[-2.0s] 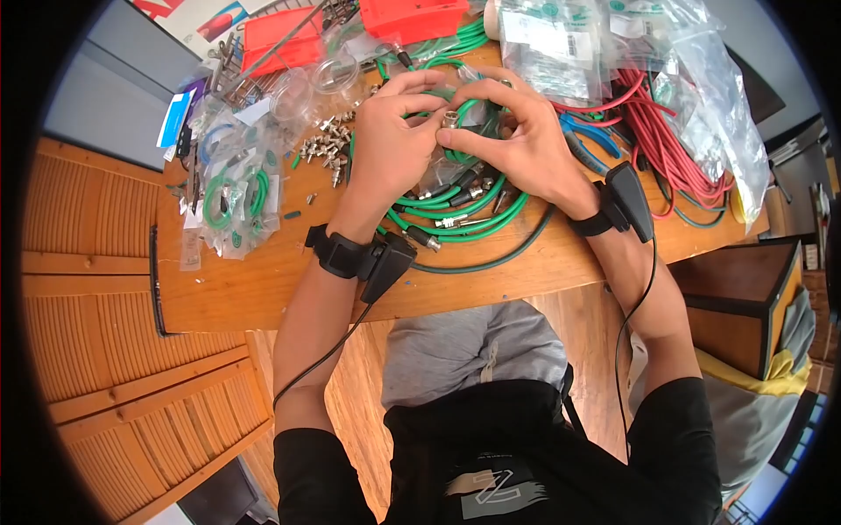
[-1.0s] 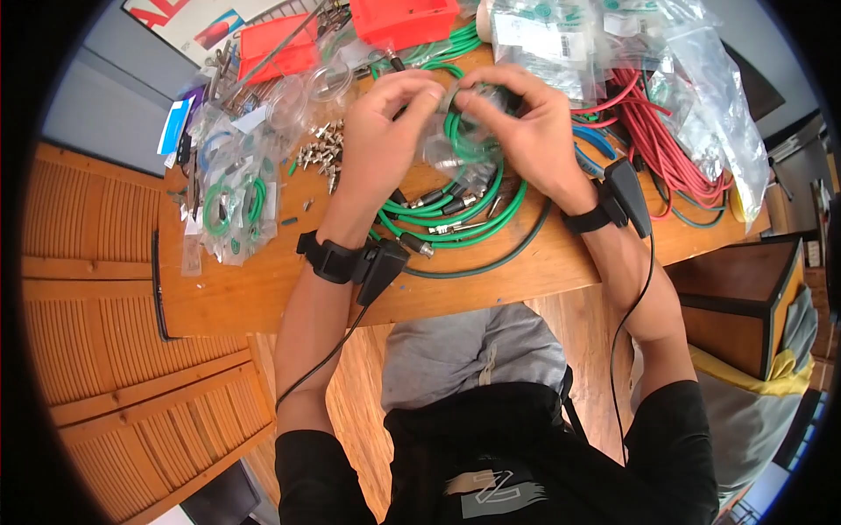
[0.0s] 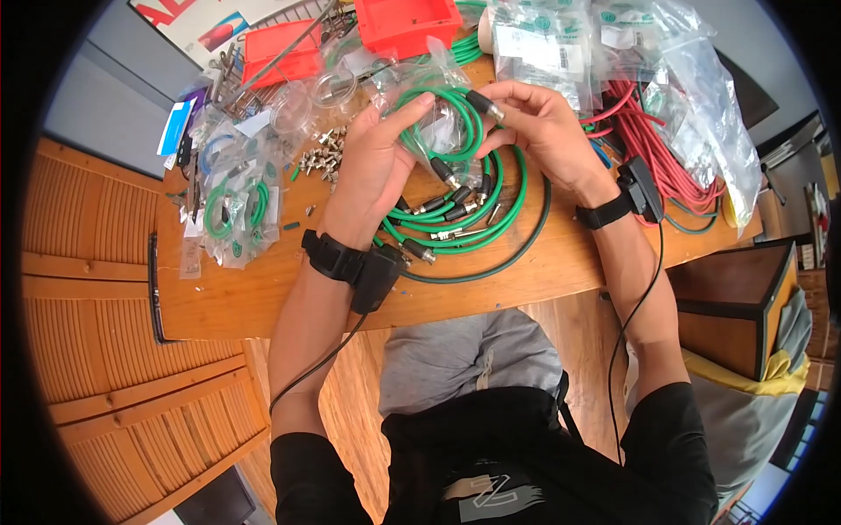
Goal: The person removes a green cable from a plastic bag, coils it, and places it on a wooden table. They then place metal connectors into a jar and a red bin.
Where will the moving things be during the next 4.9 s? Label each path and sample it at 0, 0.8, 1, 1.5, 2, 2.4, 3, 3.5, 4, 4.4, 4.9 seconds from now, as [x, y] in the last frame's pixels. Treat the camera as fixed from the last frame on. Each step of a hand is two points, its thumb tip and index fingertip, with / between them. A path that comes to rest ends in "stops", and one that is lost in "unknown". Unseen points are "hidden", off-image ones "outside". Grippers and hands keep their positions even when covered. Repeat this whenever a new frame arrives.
small coiled green cable: [443, 125] [451, 142] [451, 140] [452, 147] [450, 140] [437, 137] [443, 146] [446, 140] [478, 113] [497, 82] [498, 117]
small clear plastic bag: [427, 112] [445, 137] [442, 134] [448, 141] [447, 131] [436, 129] [449, 135] [447, 125] [410, 103] [413, 95] [464, 134]
left hand: [425, 97]/[431, 78] [457, 123]/[450, 100] [444, 122]/[447, 97] [454, 135]/[452, 94] [448, 120]/[450, 103] [428, 120]/[428, 91] [446, 118]/[437, 87] [449, 111]/[447, 99] [367, 80]/[391, 79] [373, 75]/[393, 68] [451, 112]/[464, 105]
right hand: [490, 102]/[472, 101] [473, 126]/[471, 119] [480, 121]/[471, 112] [481, 139]/[460, 116] [480, 125]/[478, 117] [486, 94]/[468, 98] [476, 116]/[484, 134] [458, 130]/[491, 131] [490, 104]/[495, 112] [518, 70]/[509, 76] [480, 94]/[481, 99]

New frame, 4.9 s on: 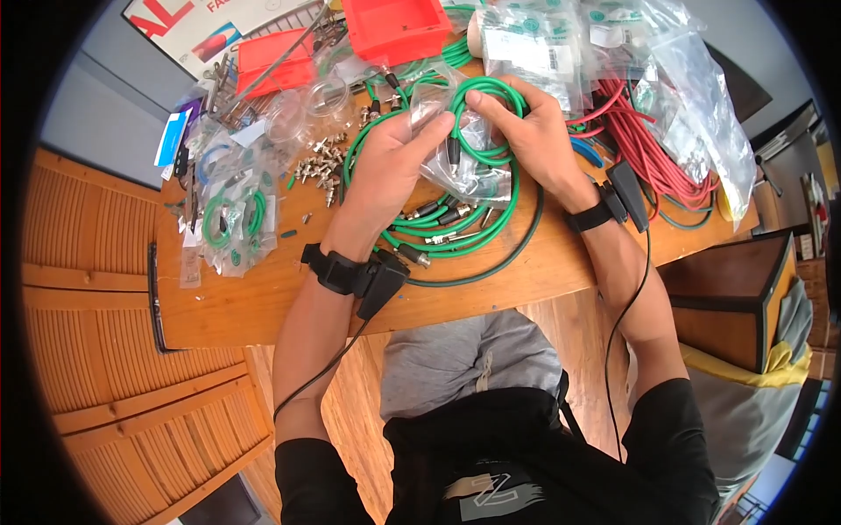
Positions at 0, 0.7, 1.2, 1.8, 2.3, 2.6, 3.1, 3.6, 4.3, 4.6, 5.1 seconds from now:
small coiled green cable: [488, 121] [609, 69] [605, 68] [548, 82] [525, 94] [529, 93] [521, 98] [521, 97] [532, 93] [520, 101] [500, 127]
small clear plastic bag: [455, 139] [483, 81] [522, 71] [456, 88] [429, 113] [433, 108] [441, 110] [443, 113] [449, 130] [435, 118] [445, 137]
left hand: [441, 118]/[454, 110] [446, 24]/[456, 23] [506, 59]/[474, 42] [424, 79]/[437, 72] [396, 104]/[413, 97] [394, 101]/[419, 96] [388, 91]/[428, 89] [403, 101]/[430, 95] [422, 112]/[436, 105] [409, 101]/[427, 95] [429, 111]/[443, 104]
right hand: [469, 99]/[470, 104] [632, 37]/[606, 60] [631, 39]/[604, 65] [560, 43]/[538, 64] [528, 55]/[519, 77] [533, 54]/[528, 74] [519, 61]/[515, 82] [523, 61]/[519, 82] [535, 55]/[531, 70] [518, 66]/[518, 89] [494, 82]/[497, 117]

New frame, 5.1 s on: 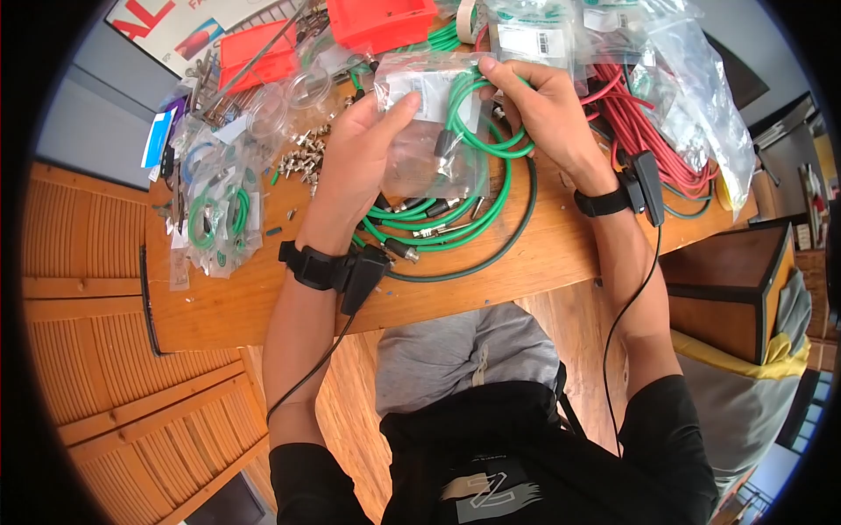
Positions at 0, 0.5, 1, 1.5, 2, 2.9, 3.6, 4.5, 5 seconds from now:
small coiled green cable: [489, 113] [486, 137] [488, 147] [472, 151] [433, 125] [321, 137] [198, 192] [196, 204] [200, 219]
small clear plastic bag: [431, 125] [435, 152] [443, 155] [459, 164] [432, 140] [327, 142] [198, 184] [201, 202] [205, 221]
left hand: [413, 98]/[428, 90] [418, 101]/[435, 102] [414, 101]/[439, 100] [439, 99]/[460, 93] [392, 81]/[414, 74] [313, 91]/[327, 72] [193, 173]/[172, 170] [174, 218]/[164, 186] [200, 226]/[176, 193]
right hand: [482, 65]/[486, 102] [479, 72]/[489, 125] [472, 79]/[489, 135] [483, 65]/[486, 112] [463, 96]/[456, 84] [472, 84]/[470, 79] [472, 84]/[470, 79] [469, 93]/[470, 85] [468, 97]/[468, 90]

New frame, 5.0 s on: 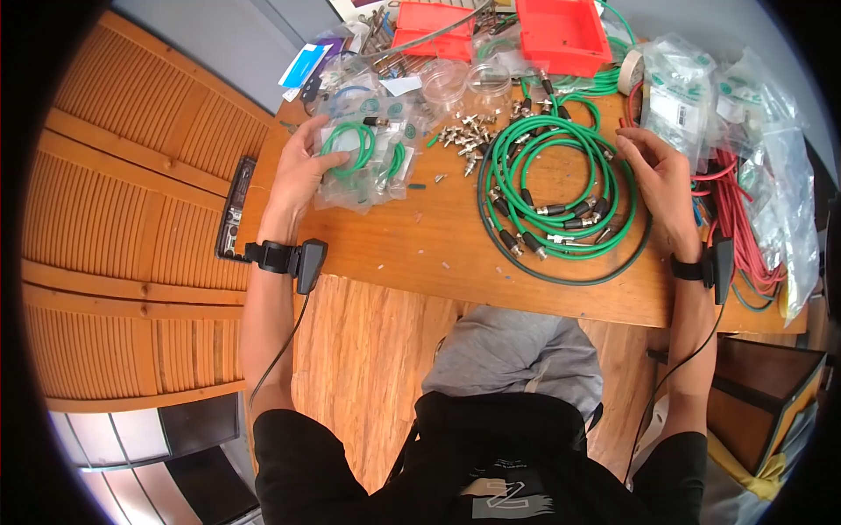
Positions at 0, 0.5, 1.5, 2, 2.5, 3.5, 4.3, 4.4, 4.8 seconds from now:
small coiled green cable: [348, 147] [331, 152] [354, 153] [384, 166] [385, 171] [369, 171] [519, 86] [521, 92] [522, 119]
small clear plastic bag: [352, 151] [336, 151] [363, 152] [385, 160] [386, 161] [371, 164] [525, 77] [527, 83] [530, 107]
bunch of bagged green cables: [377, 167] [377, 167] [379, 161] [397, 161] [396, 162] [383, 157] [567, 90] [570, 97] [576, 133]
left hand: [348, 153]/[331, 116] [327, 155]/[330, 143] [366, 158]/[363, 138] [394, 179]/[382, 136] [388, 171]/[368, 130] [368, 176]/[363, 152] [528, 93]/[523, 63] [527, 102]/[522, 74] [525, 124]/[531, 92]
right hand: [623, 142]/[621, 135] [622, 144]/[620, 139] [622, 144]/[622, 141] [615, 147]/[615, 145] [616, 147]/[616, 145] [616, 151]/[617, 148] [609, 82]/[579, 80] [610, 98]/[586, 93] [607, 122]/[597, 107]

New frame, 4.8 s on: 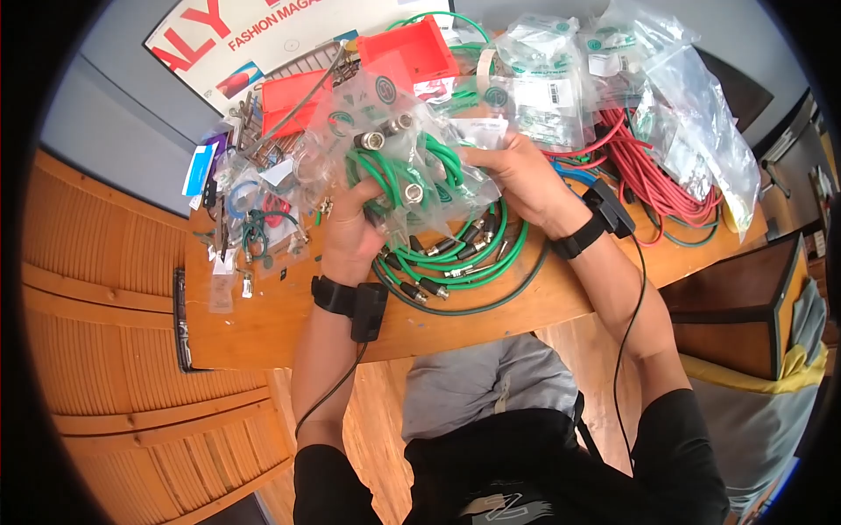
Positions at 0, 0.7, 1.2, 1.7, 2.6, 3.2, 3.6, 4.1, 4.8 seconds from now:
small coiled green cable: [377, 176] [384, 180] [393, 175] [367, 163] [370, 166] [390, 173] [410, 184] [416, 174] [533, 115]
small clear plastic bag: [381, 160] [394, 170] [399, 165] [371, 153] [372, 156] [391, 163] [415, 171] [423, 163] [538, 108]
bunch of bagged green cables: [434, 167] [448, 178] [450, 173] [449, 158] [461, 150] [448, 163] [446, 167] [446, 168] [544, 107]
left hand: [380, 180]/[379, 144] [386, 186]/[384, 147] [391, 178]/[393, 152] [363, 167]/[368, 142] [367, 167]/[377, 147] [378, 180]/[388, 149] [401, 187]/[405, 151] [415, 172]/[407, 142] [516, 65]/[505, 45]
right hand: [457, 145]/[448, 132] [453, 149]/[448, 142] [469, 143]/[460, 142] [477, 124]/[472, 122] [472, 129]/[481, 125] [457, 140]/[452, 131] [450, 161]/[448, 132] [484, 117]/[455, 121] [538, 92]/[535, 68]

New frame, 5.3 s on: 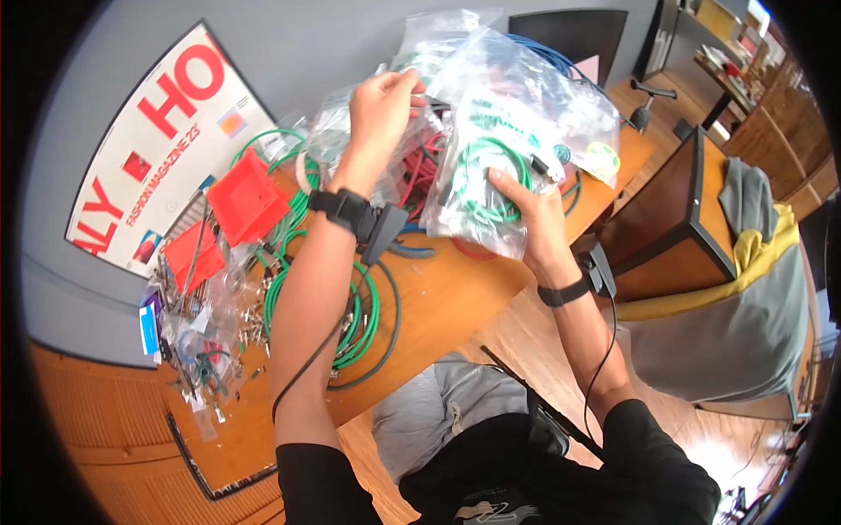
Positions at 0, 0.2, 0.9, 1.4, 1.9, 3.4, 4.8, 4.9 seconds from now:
small coiled green cable: [493, 180] [510, 228] [510, 251] [465, 265] [319, 302] [347, 339] [259, 232] hidden
small clear plastic bag: [490, 175] [510, 223] [509, 242] [459, 259] [315, 301] [343, 334] [258, 227] hidden
bunch of bagged green cables: [493, 171] [513, 218] [512, 237] [455, 254] [313, 302] [339, 331] [260, 227] hidden
large clear plastic bag: [526, 92] [522, 97] [529, 89] [260, 136] [117, 342] [252, 253] [354, 211] [372, 233]
left hand: [415, 71]/[422, 84] [437, 63]/[425, 63] [456, 63]/[453, 63] [171, 184]/[169, 190] [102, 384]/[103, 401] [270, 310]/[273, 305] [316, 419]/[306, 401] [207, 348]/[183, 315]
right hand: [493, 174]/[496, 150] [508, 221]/[514, 196] [506, 246]/[511, 218] [457, 261]/[458, 229] [305, 303]/[303, 263] [336, 338]/[334, 311] [263, 221]/[272, 195] [249, 269]/[241, 241]

